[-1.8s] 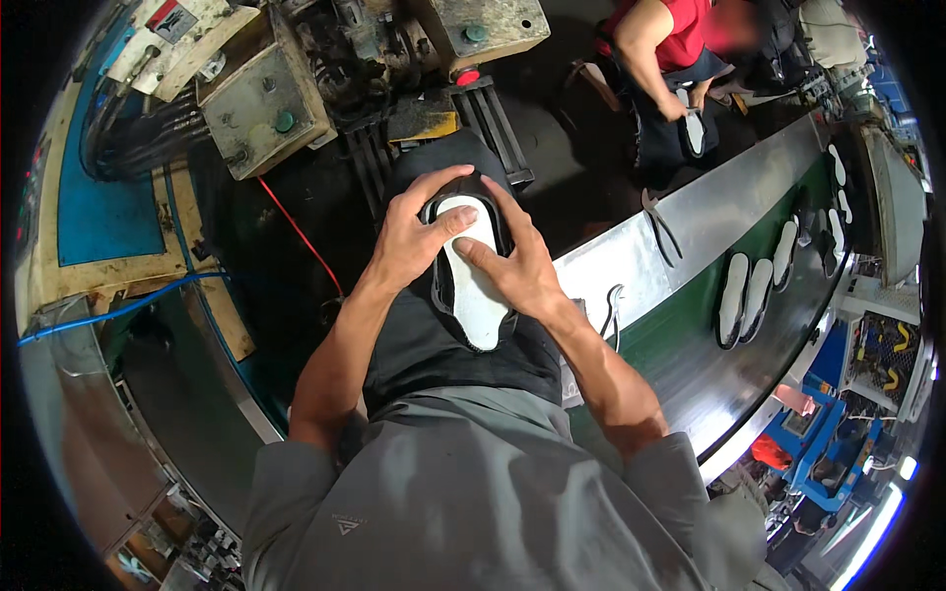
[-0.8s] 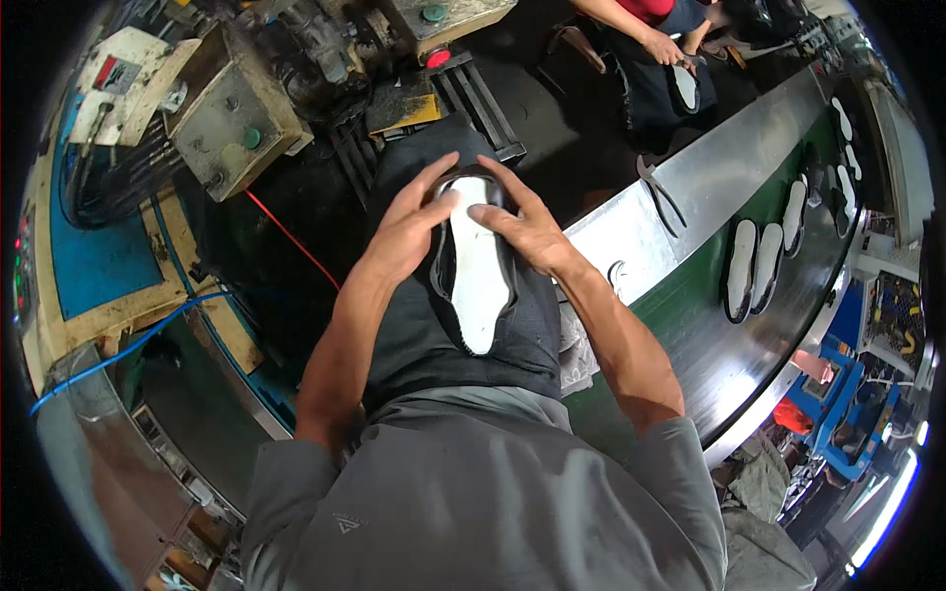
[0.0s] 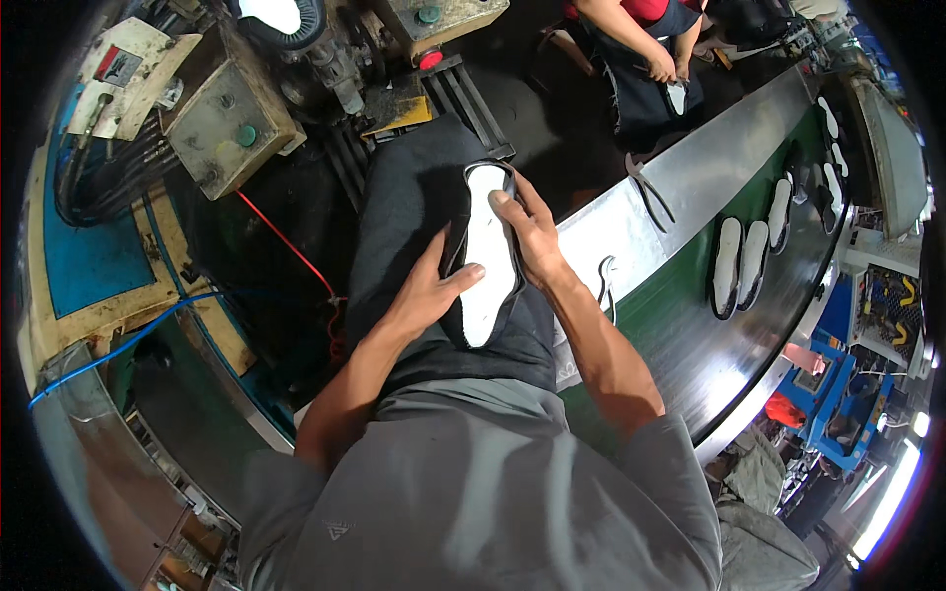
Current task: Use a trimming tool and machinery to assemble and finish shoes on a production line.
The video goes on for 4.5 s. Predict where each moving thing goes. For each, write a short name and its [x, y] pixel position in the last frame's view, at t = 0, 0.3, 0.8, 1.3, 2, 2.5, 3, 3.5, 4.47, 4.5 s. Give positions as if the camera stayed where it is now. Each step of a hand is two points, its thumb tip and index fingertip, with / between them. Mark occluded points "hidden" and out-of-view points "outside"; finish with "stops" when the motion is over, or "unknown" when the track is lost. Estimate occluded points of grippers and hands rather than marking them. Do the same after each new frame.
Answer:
black shoe with white insole: [485, 254] [456, 217] [456, 217] [451, 220] [453, 218] [447, 219] [450, 216] [452, 218] stops
silver lasting pliers: [606, 285] [608, 282] [616, 294] [476, 210] [491, 167] [485, 201] [471, 246] [478, 241] [493, 206] [498, 203]
left hand: [481, 266]/[458, 223] [431, 240]/[428, 205] [462, 246]/[421, 206] [452, 247]/[411, 207] [454, 204]/[417, 187] [456, 254]/[409, 196] [453, 274]/[407, 214] [441, 247]/[412, 211] [454, 231]/[416, 195] [460, 236]/[414, 191]
right hand: [497, 195]/[498, 170] [606, 260]/[627, 250] [628, 290]/[611, 284] [494, 230]/[513, 233] [503, 200]/[521, 201] [501, 229]/[520, 231] [493, 269]/[510, 259] [494, 264]/[511, 276] [509, 229]/[531, 236] [515, 228]/[537, 236]

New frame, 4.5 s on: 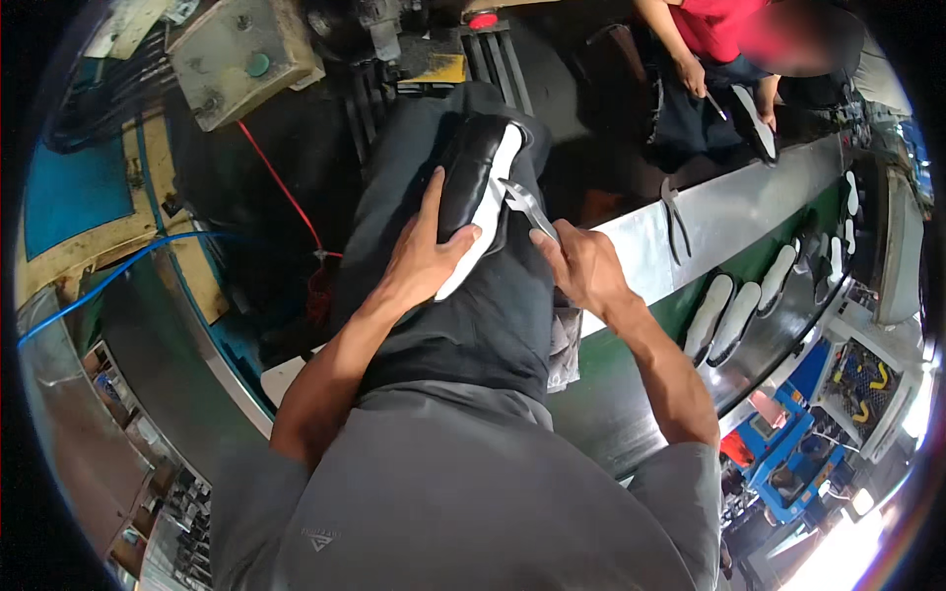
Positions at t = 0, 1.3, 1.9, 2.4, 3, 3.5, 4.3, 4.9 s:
black shoe with white insole: [477, 204] [467, 214] [494, 213] [497, 212] [502, 216] [500, 220] [490, 219] [444, 252]
silver lasting pliers: [532, 211] [509, 238] [540, 271] [509, 266] [532, 233] [572, 223] [525, 234] [559, 269]
left hand: [476, 232]/[434, 169] [440, 284]/[427, 198] [493, 243]/[472, 165] [467, 277]/[441, 201] [471, 246]/[454, 191] [493, 219]/[470, 167] [487, 233]/[459, 162] [443, 266]/[492, 217]
right hand: [539, 237]/[559, 249] [514, 267]/[533, 277] [545, 290]/[552, 272] [522, 281]/[542, 281] [537, 250]/[552, 243] [547, 248]/[566, 208] [535, 261]/[547, 241] [541, 296]/[480, 257]

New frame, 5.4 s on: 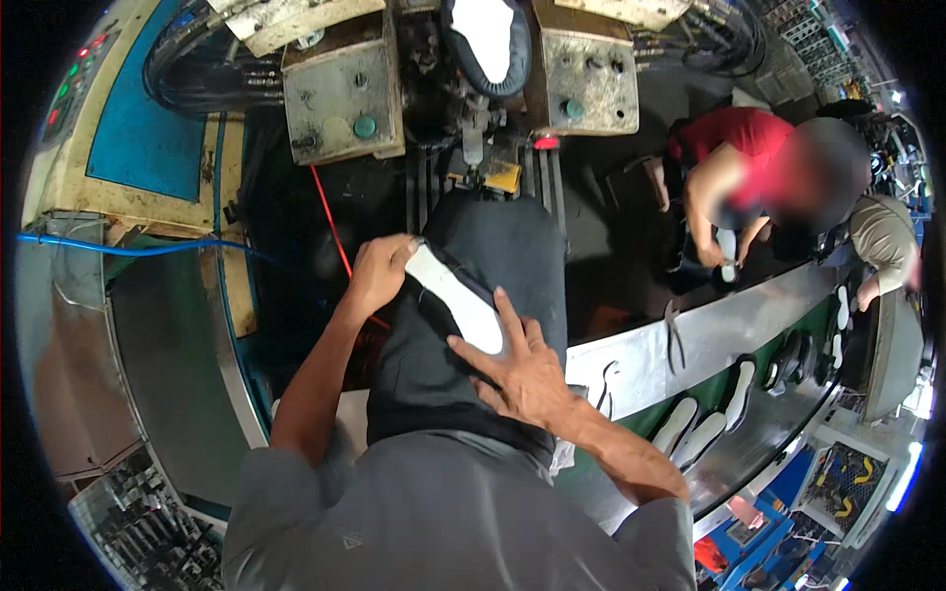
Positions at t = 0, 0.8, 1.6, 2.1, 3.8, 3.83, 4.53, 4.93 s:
black shoe with white insole: [461, 303] [591, 111] outside outside hidden hidden hidden hidden
black shoe with white insole: [486, 40] [469, 12] [337, 268] [377, 265] [468, 291] [466, 289] [478, 326] [522, 347]
left hand: [412, 244]/[414, 240] outside [285, 260]/[361, 250] [339, 250]/[394, 253] [434, 295]/[458, 267] [433, 297]/[458, 268] [423, 293]/[400, 227] [454, 382]/[458, 334]
right hand: [482, 381]/[455, 345] [569, 210]/[583, 145] [464, 60]/[461, 11] [434, 10]/outside [508, 234]/[517, 204] [511, 247]/[513, 218] [512, 382]/[521, 303] [601, 397]/[626, 382]

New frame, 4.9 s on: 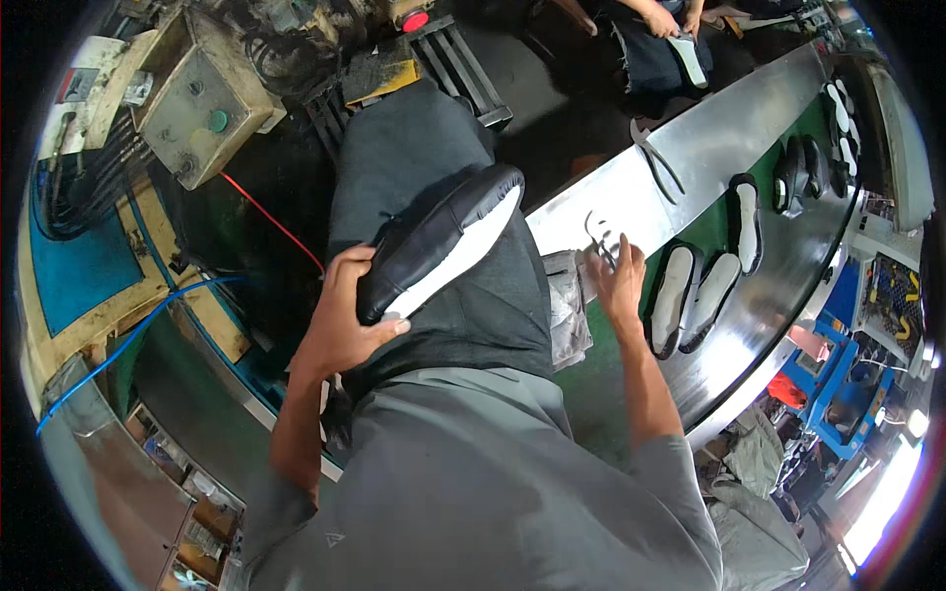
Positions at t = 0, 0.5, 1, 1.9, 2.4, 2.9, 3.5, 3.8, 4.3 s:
black shoe with white insole: [440, 244] [460, 234] [457, 239] [449, 253] [437, 252] [243, 286] [178, 394] [192, 390] [192, 390]
black shoe with white insole: [673, 298] [673, 298] [673, 298] [673, 298] [673, 298] [673, 298] [673, 298] [657, 310] [658, 315]
silver lasting pliers: [603, 247] [587, 252] [499, 244] [494, 240] [575, 245] [526, 210] [582, 220] [605, 230] [605, 230]
left hand: [395, 313]/[372, 262] [456, 252]/[441, 178] [458, 262]/[443, 179] [465, 244]/[455, 192] [466, 262]/[457, 190] [315, 287]/[279, 232] [222, 378]/[205, 363] [227, 324]/[219, 311] [452, 205]/[461, 173]
right hand: [596, 258]/[617, 231] [574, 270]/[568, 280] [496, 272]/[511, 281] [500, 259]/[520, 261] [533, 257]/[546, 251] [540, 233]/[541, 230] [604, 216]/[614, 219] [629, 272]/[660, 264] [641, 313]/[665, 303]

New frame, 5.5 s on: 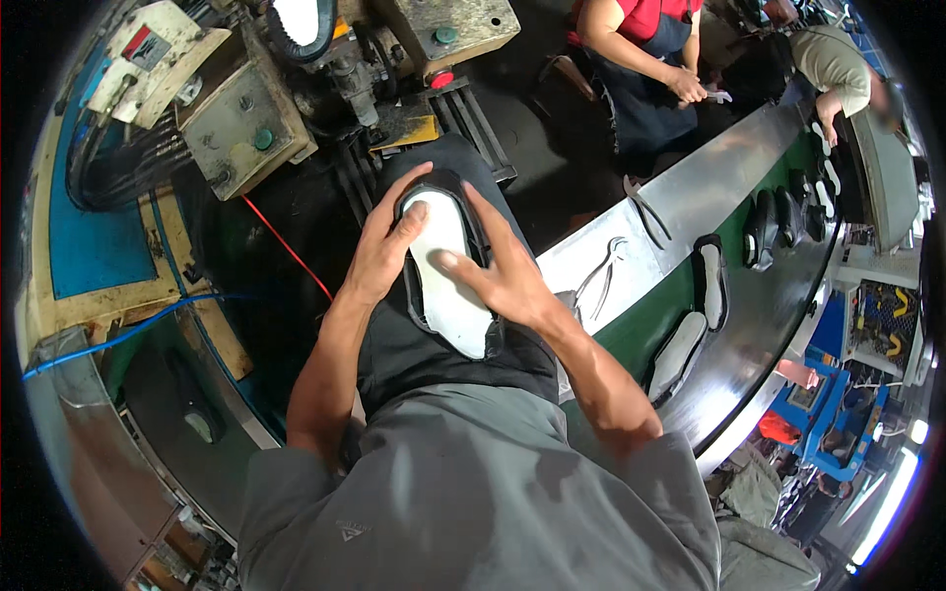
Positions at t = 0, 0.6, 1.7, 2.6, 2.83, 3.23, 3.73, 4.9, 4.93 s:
black shoe with white insole: [300, 22] [300, 22] [300, 22] [300, 22] [300, 22] [265, 17] [276, 240] [360, 157] [363, 156]
black shoe with white insole: [448, 269] [460, 244] [501, 252] [487, 209] [457, 120] outside outside hidden hidden
left hand: [422, 200]/[428, 170] [435, 198]/[433, 171] [469, 206]/[467, 188] [442, 241]/[447, 210] [268, 81]/[272, 79] [219, 37]/[259, 14] [236, 267]/[264, 224] [329, 177]/[327, 146] [337, 177]/[327, 143]
right hand: [450, 252]/[470, 195] [447, 247]/[467, 177] [488, 215]/[488, 171] [504, 318]/[495, 262] [515, 292]/[508, 234] [366, 70]/[338, 11] [306, 54]/[288, 10] outside [287, 0]/outside

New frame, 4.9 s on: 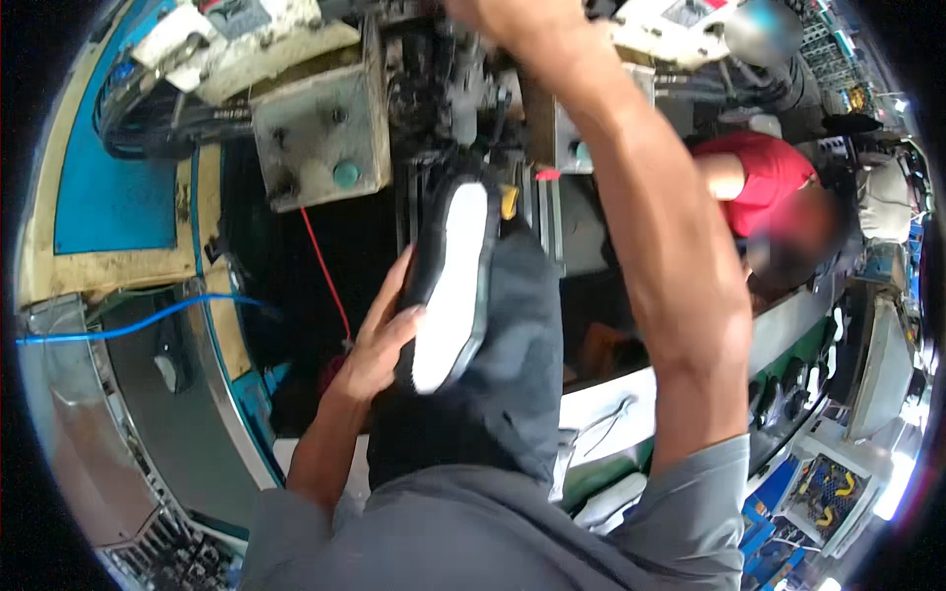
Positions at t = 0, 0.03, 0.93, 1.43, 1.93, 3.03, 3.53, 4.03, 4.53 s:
black shoe with white insole: [451, 278] [454, 279] [507, 366] [500, 370] [502, 370] [501, 371] [507, 368] [487, 366] [172, 355]
silver lasting pliers: [608, 423] [608, 423] [617, 419] [531, 432] [524, 432] [531, 443] [537, 418] [561, 424] [577, 418]
left hand: [423, 315]/[420, 249] [432, 318]/[421, 247] [494, 407]/[487, 339] [487, 421]/[478, 345] [485, 424]/[480, 348] [480, 428]/[478, 354] [480, 422]/[479, 349] [468, 394]/[463, 344] [215, 376]/[184, 355]
right hand: [446, 38]/outside [449, 51]/[454, 0] [611, 417]/[611, 415] [531, 445]/[535, 434] [532, 442]/[540, 437] [514, 454]/[524, 448] [532, 427]/[544, 432] [560, 410]/[551, 419] [599, 385]/[584, 395]

